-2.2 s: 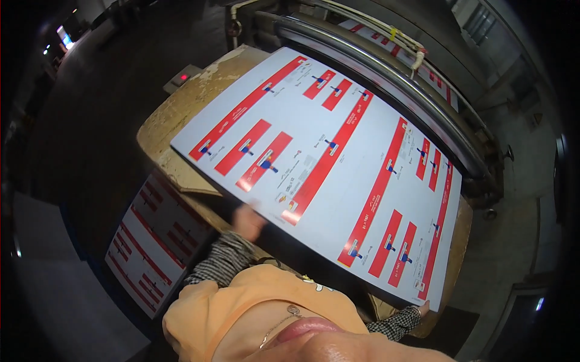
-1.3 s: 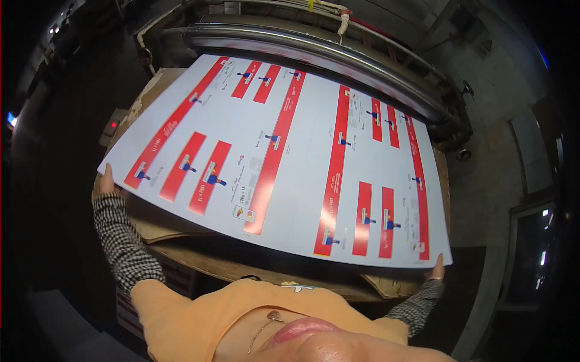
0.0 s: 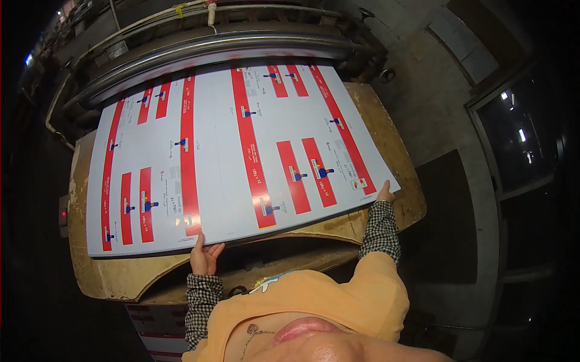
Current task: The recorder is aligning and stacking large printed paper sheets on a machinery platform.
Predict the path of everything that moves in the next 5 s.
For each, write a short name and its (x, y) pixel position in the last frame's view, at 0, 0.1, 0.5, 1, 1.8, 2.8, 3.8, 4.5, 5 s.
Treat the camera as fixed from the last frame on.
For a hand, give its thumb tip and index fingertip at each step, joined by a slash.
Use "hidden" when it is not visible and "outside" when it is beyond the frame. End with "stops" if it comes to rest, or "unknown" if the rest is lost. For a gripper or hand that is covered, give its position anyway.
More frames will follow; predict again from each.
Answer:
stack of red and white printed sheets: (222, 149) (218, 153) (214, 157) (206, 164) (215, 208) (220, 218) (224, 235) (219, 230) (218, 224)
red and white printed sheet: hidden hidden hidden (206, 147) (203, 119) hidden hidden hidden hidden
red and white printed sheet: hidden hidden hidden hidden hidden hidden hidden (201, 154) (208, 132)
right hand: (387, 180)/(389, 193) (383, 176)/(383, 188) (388, 173)/(390, 182) (234, 235)/(222, 217) (221, 191)/(222, 180) (220, 204)/(216, 188) (231, 225)/(223, 216) (224, 220)/(221, 213) (222, 204)/(217, 192)

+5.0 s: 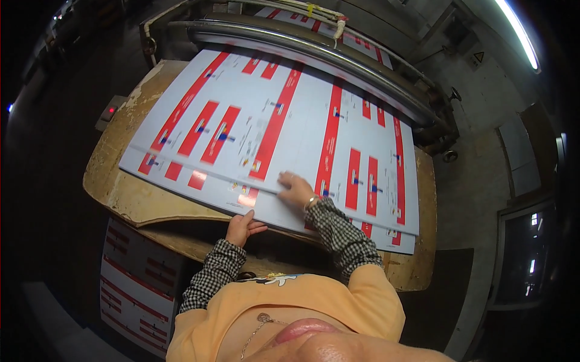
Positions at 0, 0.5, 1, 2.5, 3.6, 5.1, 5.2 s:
stack of red and white printed sheets: (267, 206) (268, 221) (261, 219) (283, 171) (288, 173) (259, 220) (262, 225)
right hand: (280, 192)/(280, 180) (282, 220)/(272, 197) (278, 215)/(271, 204) (266, 219)/(264, 192) (270, 217)/(267, 195) (279, 215)/(272, 201) (277, 220)/(269, 207)

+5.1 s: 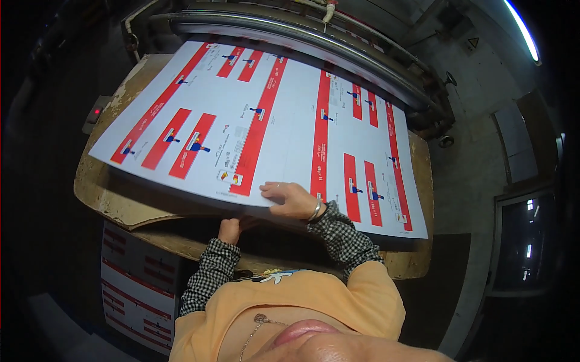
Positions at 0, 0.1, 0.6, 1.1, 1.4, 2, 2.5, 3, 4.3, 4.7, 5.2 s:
stack of red and white printed sheets: (254, 213) (257, 218) (277, 170) (286, 138) (259, 214) (267, 201) (254, 209) (252, 210) (262, 191) (262, 203) (258, 212)
red and white printed sheet: (288, 127) (290, 130) (296, 92) hidden hidden hidden hidden hidden hidden hidden hidden
red and white printed sheet: hidden hidden hidden hidden (291, 133) (292, 114) hidden hidden hidden hidden hidden
right hand: (274, 208)/(265, 194) (272, 213)/(263, 199) (257, 207)/(256, 176) (262, 209)/(260, 184) (274, 215)/(268, 197) (270, 182)/(271, 169) (273, 209)/(263, 192) (268, 203)/(263, 191) (268, 174)/(273, 160) (275, 220)/(262, 191) (274, 208)/(269, 197)

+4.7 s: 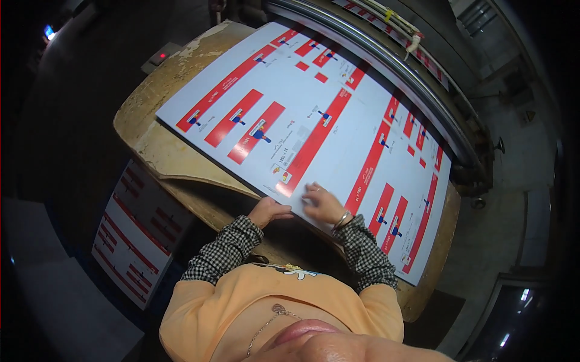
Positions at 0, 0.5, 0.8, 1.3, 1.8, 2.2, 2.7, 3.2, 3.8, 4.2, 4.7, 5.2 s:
stack of red and white printed sheets: (299, 199) (292, 206) (284, 212) (322, 178) (284, 214) (300, 199) (288, 205) (287, 205) (284, 207) (315, 187) (287, 211) (284, 210)
red and white printed sheet: (340, 145) (346, 143) (348, 148) (365, 118) hidden hidden hidden hidden hidden hidden hidden hidden
red and white printed sheet: hidden hidden hidden hidden (349, 147) (352, 132) hidden hidden hidden hidden hidden hidden
left hand: (288, 204)/(293, 199) (281, 204)/(286, 203) (272, 197)/(280, 197) (275, 194)/(280, 194) (270, 198)/(278, 197) (275, 194)/(282, 201) (281, 204)/(287, 202) (274, 196)/(281, 200) (280, 204)/(284, 204) (278, 194)/(286, 199) (278, 202)/(283, 201) (276, 199)/(284, 198)
right hand: (305, 219)/(302, 188) (309, 207)/(307, 196) (304, 210)/(302, 198) (289, 200)/(298, 178) (303, 207)/(300, 194) (307, 179)/(313, 165) (306, 209)/(305, 189) (303, 201)/(302, 188) (297, 213)/(296, 185) (300, 210)/(301, 202) (298, 218)/(302, 187) (302, 212)/(302, 201)

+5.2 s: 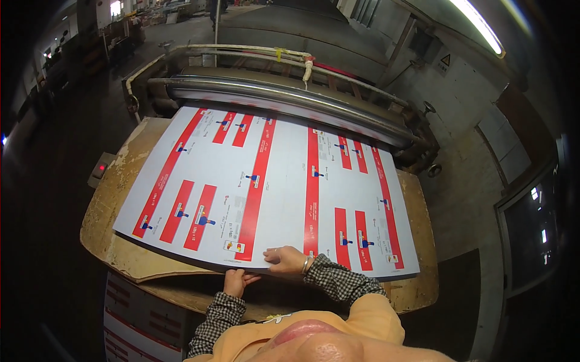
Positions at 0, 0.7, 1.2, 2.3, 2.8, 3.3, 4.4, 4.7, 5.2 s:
stack of red and white printed sheets: (256, 271) (261, 269) (251, 264) (215, 230) (227, 223) (234, 259) (243, 260) (224, 241) (228, 243)
red and white printed sheet: hidden hidden hidden (225, 192) (246, 157) hidden hidden hidden hidden
left hand: (244, 266)/(251, 261) (252, 270)/(256, 265) (247, 265)/(253, 264) (257, 252)/(260, 250) (256, 257)/(259, 255) (249, 270)/(255, 269) (254, 266)/(256, 263) (250, 264)/(257, 265) (248, 257)/(257, 259)
right hand: (271, 267)/(267, 257) (272, 263)/(263, 250) (271, 254)/(270, 242) (282, 252)/(277, 243) (274, 238)/(265, 220) (273, 259)/(269, 251) (272, 265)/(269, 250) (280, 252)/(276, 246) (273, 242)/(276, 231)

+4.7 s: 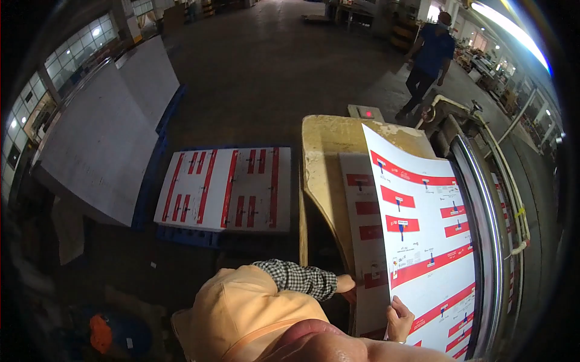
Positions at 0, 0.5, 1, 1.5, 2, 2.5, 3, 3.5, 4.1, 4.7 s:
stack of red and white printed sheets: (370, 253) (369, 258) (361, 285) (361, 283) (390, 263) (371, 258) (363, 260) (360, 283) (357, 286) (393, 276)
red and white printed sheet: hidden hidden (414, 269) (422, 267) (449, 263) hidden hidden hidden hidden hidden
right hand: (387, 309)/(389, 303) (386, 297)/(395, 294) (366, 309)/(380, 296) (368, 313)/(374, 305) (371, 300)/(392, 290) (390, 311)/(395, 299) (381, 299)/(386, 295) (361, 310)/(378, 294) (364, 313)/(370, 303) (349, 309)/(374, 291)

